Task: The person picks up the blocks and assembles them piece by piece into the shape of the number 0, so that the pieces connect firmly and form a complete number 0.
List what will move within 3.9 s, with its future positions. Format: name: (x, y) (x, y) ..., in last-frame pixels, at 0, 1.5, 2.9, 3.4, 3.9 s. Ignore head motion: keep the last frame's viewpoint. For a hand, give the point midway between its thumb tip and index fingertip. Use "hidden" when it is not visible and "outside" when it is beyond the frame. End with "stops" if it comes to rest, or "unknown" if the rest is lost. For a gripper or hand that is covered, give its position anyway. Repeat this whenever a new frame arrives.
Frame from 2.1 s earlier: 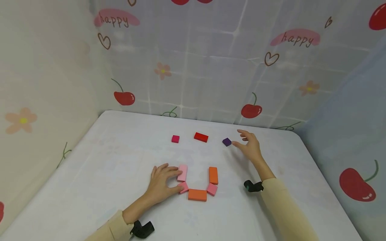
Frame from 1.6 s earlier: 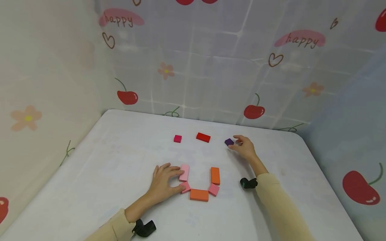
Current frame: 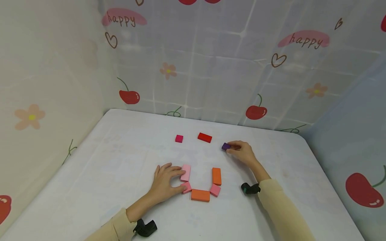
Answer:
purple square block: (226, 147) (214, 162) stops
right hand: (229, 147) (217, 161) (220, 159) (220, 174) (217, 178)

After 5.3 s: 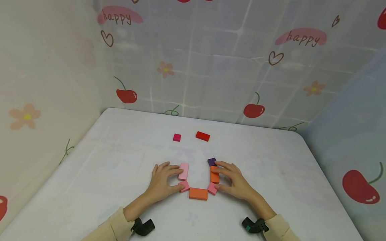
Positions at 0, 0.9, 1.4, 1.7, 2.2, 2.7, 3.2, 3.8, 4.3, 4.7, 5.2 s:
magenta square block: (177, 137) (177, 137) (177, 137) (177, 137) (177, 137) (177, 137) (178, 136) (189, 148) (188, 156) stops

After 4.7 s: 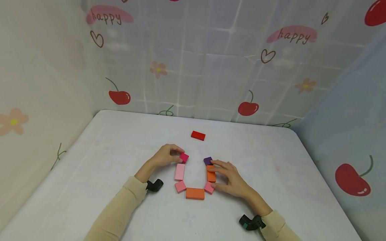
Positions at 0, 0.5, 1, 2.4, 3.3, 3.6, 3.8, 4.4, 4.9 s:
left hand: (185, 156) (185, 158) (184, 158) (189, 168) (184, 177) (183, 178) unknown

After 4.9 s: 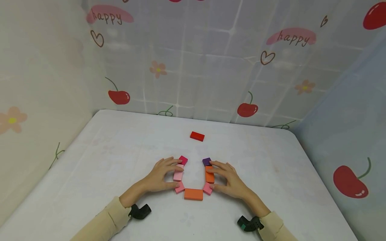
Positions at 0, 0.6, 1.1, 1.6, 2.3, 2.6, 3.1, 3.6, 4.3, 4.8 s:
red rectangular block: (197, 137) (197, 137) (197, 137) (197, 137) (197, 139) (195, 144) (195, 152) (195, 155) stops
right hand: (210, 178) (216, 147) (207, 135) (203, 137) (203, 139) (201, 143) (201, 152) (201, 155) stops

